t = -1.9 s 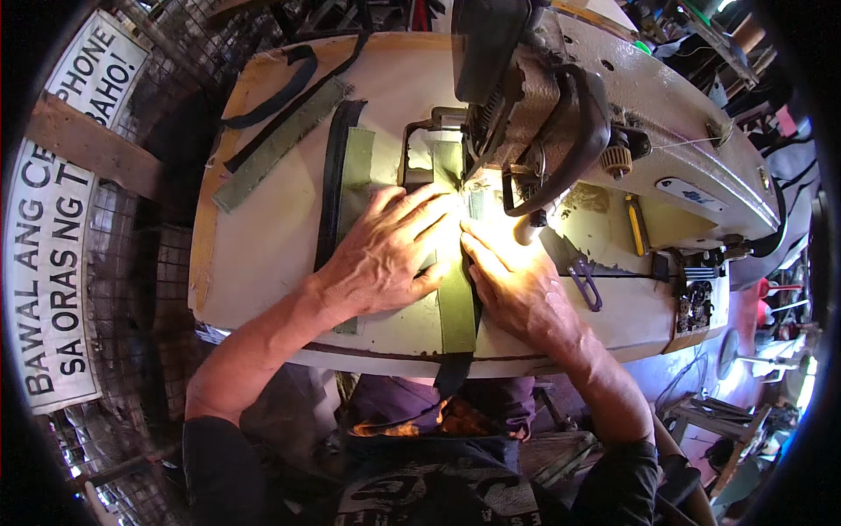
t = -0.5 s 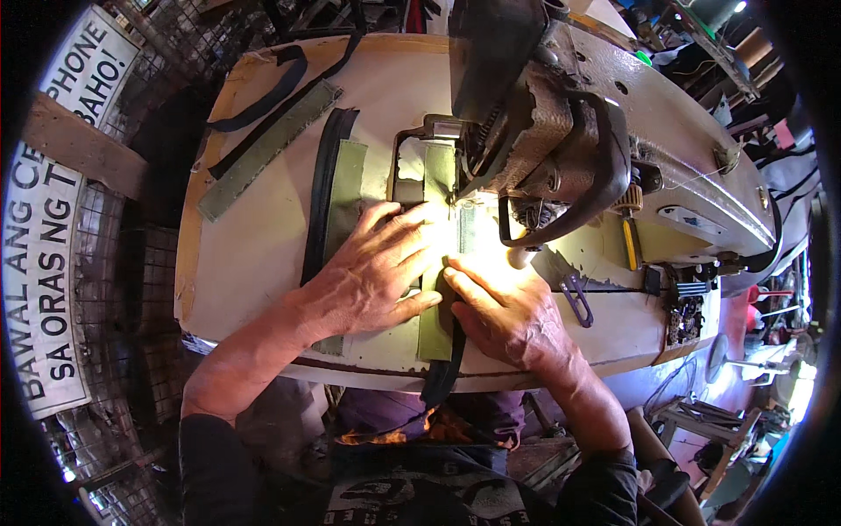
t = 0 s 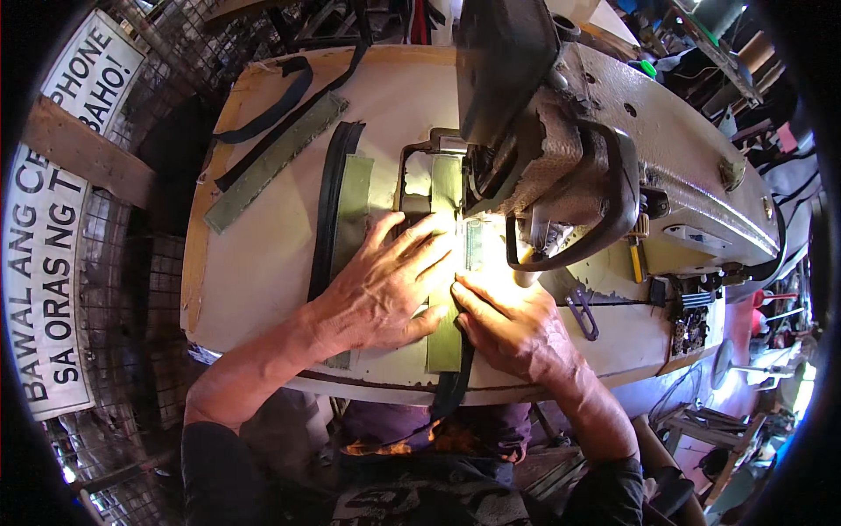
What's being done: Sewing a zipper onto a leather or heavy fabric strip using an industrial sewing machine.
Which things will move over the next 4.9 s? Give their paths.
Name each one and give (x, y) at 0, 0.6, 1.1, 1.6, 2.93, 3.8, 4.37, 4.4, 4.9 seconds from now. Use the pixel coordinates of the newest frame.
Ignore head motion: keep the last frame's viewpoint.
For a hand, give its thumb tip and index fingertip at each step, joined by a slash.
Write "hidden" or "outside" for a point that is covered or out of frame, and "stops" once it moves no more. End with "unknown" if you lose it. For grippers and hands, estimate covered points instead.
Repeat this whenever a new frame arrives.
green fabric strip with black zipper: (451, 270) (451, 267) (450, 267) (450, 262) (452, 244) (446, 241) (452, 236) stops
left hand: (442, 303)/(450, 257) (440, 302)/(448, 265) (438, 294)/(449, 253) (437, 295)/(447, 258) (440, 292)/(451, 246) (437, 292)/(449, 250) (440, 290)/(453, 249) stops
right hand: (466, 323)/(460, 290) (468, 316)/(461, 283) (467, 316)/(461, 282) (467, 313)/(459, 273) (469, 303)/(462, 268) (455, 303)/(458, 260) (462, 309)/(461, 276) (459, 312)/(461, 276) (460, 338)/(460, 300)

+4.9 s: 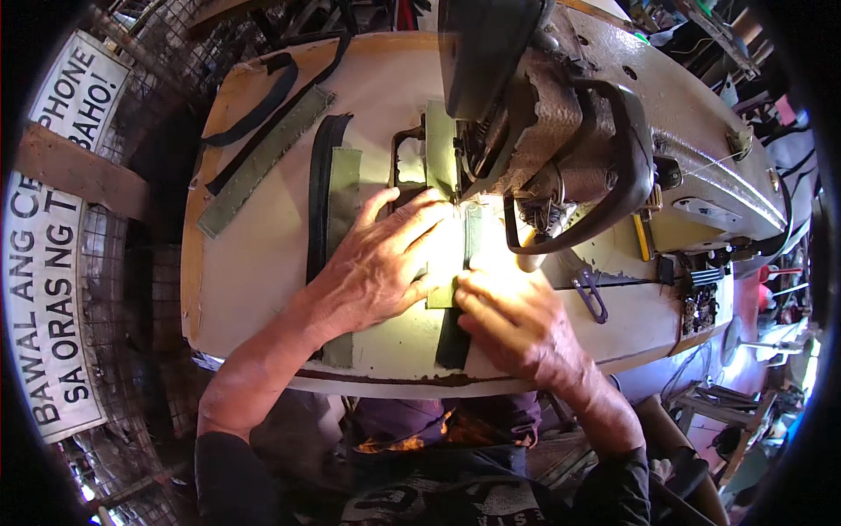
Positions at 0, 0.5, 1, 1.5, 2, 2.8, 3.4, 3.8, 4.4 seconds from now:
green fabric strip with black zipper: (449, 217) (452, 215) (452, 218) (451, 217) (452, 217) (450, 203) (447, 167) (447, 155) (445, 147)
sewing machine handwheel: (786, 213) (786, 213) (786, 213) (786, 213) (786, 213) (786, 213) (786, 213) (786, 213) (782, 192)
left hand: (442, 275)/(450, 233) (442, 282)/(448, 221) (437, 301)/(451, 281) (439, 303)/(452, 282) (439, 307)/(452, 283) (433, 298)/(451, 281) (434, 253)/(448, 235) (433, 237)/(441, 220) (430, 224)/(447, 208)
right hand: (465, 328)/(463, 289) (474, 353)/(473, 322) (478, 354)/(474, 324) (480, 355)/(465, 309) (484, 354)/(467, 318) (478, 352)/(467, 304) (461, 315)/(464, 261) (654, 332)/(678, 267) (774, 157)/(767, 138)

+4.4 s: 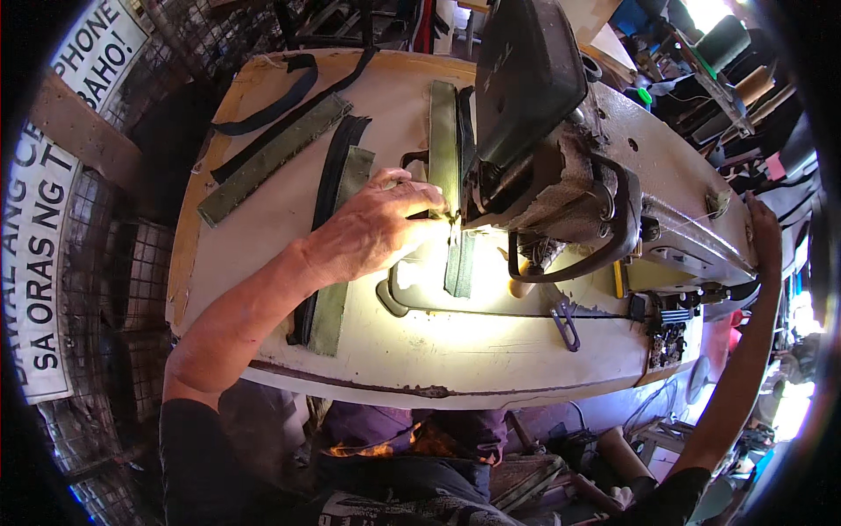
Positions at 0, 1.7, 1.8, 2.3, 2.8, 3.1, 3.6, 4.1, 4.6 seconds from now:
green fabric strip with black zipper: (449, 174) (388, 182) (362, 207) (369, 222) (366, 209) (368, 209) (369, 206) (368, 260) (387, 285)
dark thread snips: (565, 326) (565, 326) (565, 326) (565, 326) (565, 326) (565, 326) (566, 304) (415, 292) (432, 293)
sewing machine handwheel: (760, 243) (761, 254) (760, 261) stops
left hand: (426, 244)/(443, 230) (321, 113)/(308, 75) (277, 189)/(267, 172) (286, 205)/(275, 185) (281, 197)/(269, 182) (278, 202)/(267, 189) (274, 201)/(268, 195) (303, 302)/(307, 279) (342, 344)/(347, 314)
right hand: (756, 210)/(752, 192) (779, 257)/(785, 246) (770, 288)/(778, 282) (428, 304)/(456, 250) (447, 319)/(467, 266) (627, 329)/(645, 308) (563, 317)/(567, 294) (406, 307)/(427, 255) (429, 324)/(418, 281)

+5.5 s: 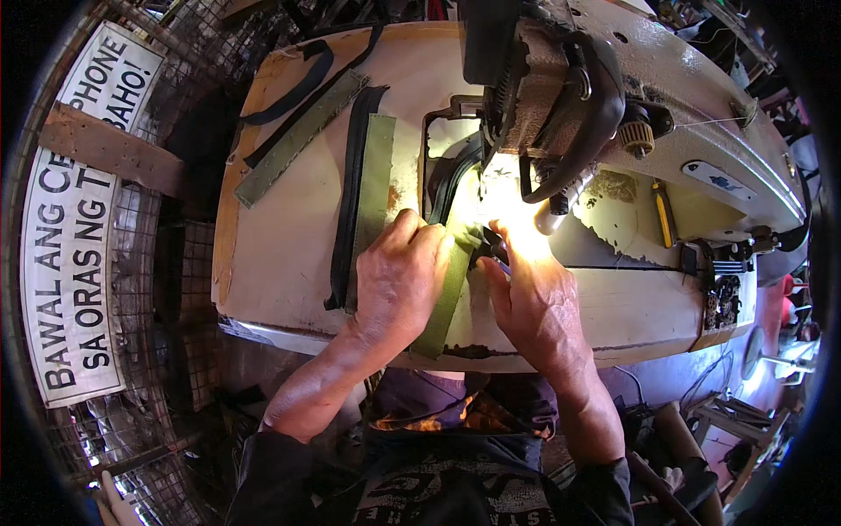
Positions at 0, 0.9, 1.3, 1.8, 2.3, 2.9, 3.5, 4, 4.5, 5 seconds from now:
green fabric strip with black zipper: (456, 243) (446, 254) (447, 247) (451, 245) (452, 248) (393, 159) stops
green fabric strip with black zipper: (363, 197) (363, 197) (363, 197) (363, 197) (363, 197) (365, 205) (189, 153) (400, 293) (381, 298) (390, 254)
dark thread snips: (491, 245) (480, 288) (460, 293) (464, 316) (559, 299) (646, 278) (649, 287) stops
left hand: (440, 244)/(442, 229) (420, 248)/(418, 238) (417, 284)/(416, 280) (407, 321)/(408, 315) (423, 337)/(421, 329) (370, 272)/(350, 244) (167, 257)/(179, 222) (318, 281)/(349, 266) (333, 98)/(327, 88) (347, 128)/(363, 104)
right hand: (484, 266)/(496, 230) (473, 302)/(480, 275) (458, 311)/(465, 279) (467, 336)/(474, 306) (455, 330)/(456, 307) (640, 277)/(658, 249) (310, 276)/(297, 219) (489, 347)/(493, 313) (485, 323)/(481, 284) (466, 317)/(487, 259)

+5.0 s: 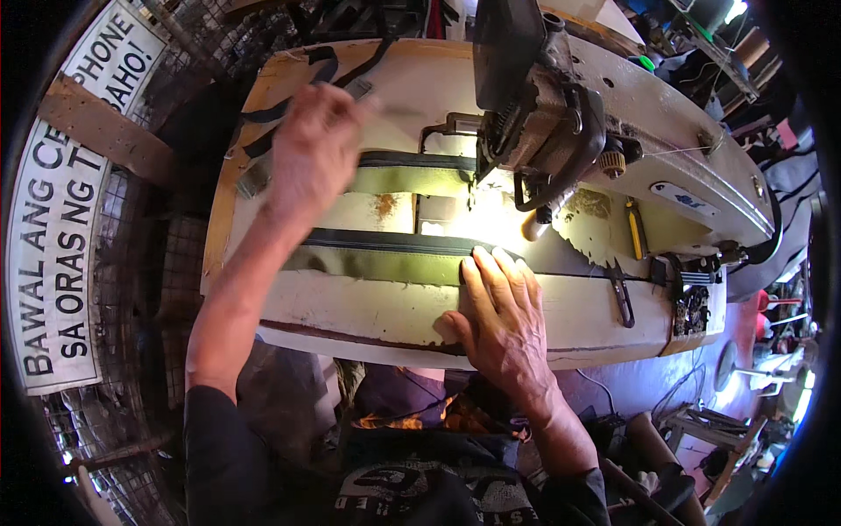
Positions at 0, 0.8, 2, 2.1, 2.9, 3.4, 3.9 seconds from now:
green fabric strip with black zipper: (384, 255) (405, 255) (408, 248) (407, 249) (333, 227) stops
plain green fabric strip: (315, 142) (349, 218) (355, 205) (354, 205) (356, 200) stops
left hand: (351, 134)/(370, 113) (436, 227)/(461, 207) (441, 226)/(465, 205) (440, 226)/(460, 208) stops
right hand: (451, 318)/(473, 264) (459, 283)/(476, 223) (473, 291)/(475, 249) (470, 297)/(471, 253) (464, 288)/(476, 234) unknown

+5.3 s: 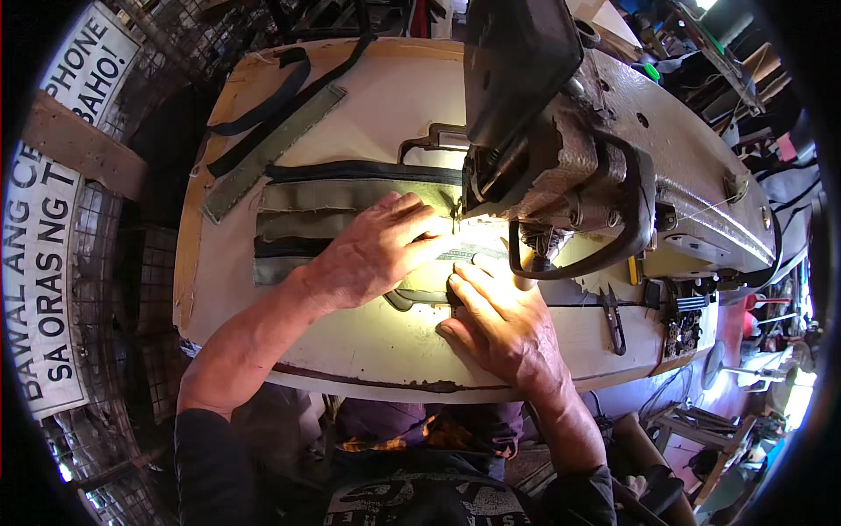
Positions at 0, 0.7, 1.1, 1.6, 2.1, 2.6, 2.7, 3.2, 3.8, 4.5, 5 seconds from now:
green fabric strip with black zipper: (300, 258) (298, 259) (297, 259) (296, 256) (294, 250) (295, 247) (295, 246) (294, 246) (295, 244) (461, 325) (464, 314)
plain green fabric strip: (331, 224) (330, 225) (328, 223) (329, 222) (326, 220) (329, 215) (329, 215) (330, 213) (331, 210) (416, 352) (421, 322)
sewing machine handwheel: (777, 245) (777, 245) (777, 245) (777, 245) (777, 245) (777, 245) (777, 245) (777, 245) (771, 240) (781, 265) (781, 265)
left hand: (423, 261)/(452, 244) (425, 260)/(447, 244) (423, 257)/(449, 242) (429, 260)/(449, 246) (439, 265)/(450, 245) (435, 262)/(449, 244) (435, 262)/(450, 243) (441, 265)/(447, 244) (440, 255)/(447, 233) (441, 295)/(450, 279) (427, 284)/(449, 257)
right hand: (452, 333)/(460, 283) (485, 290)/(488, 272) (474, 282)/(464, 254) (478, 284)/(466, 255) (476, 279)/(465, 251) (484, 286)/(476, 259) (482, 284)/(475, 258) (779, 274)/(784, 256) (768, 193)/(765, 175) (521, 384)/(525, 360) (454, 399)/(456, 372)

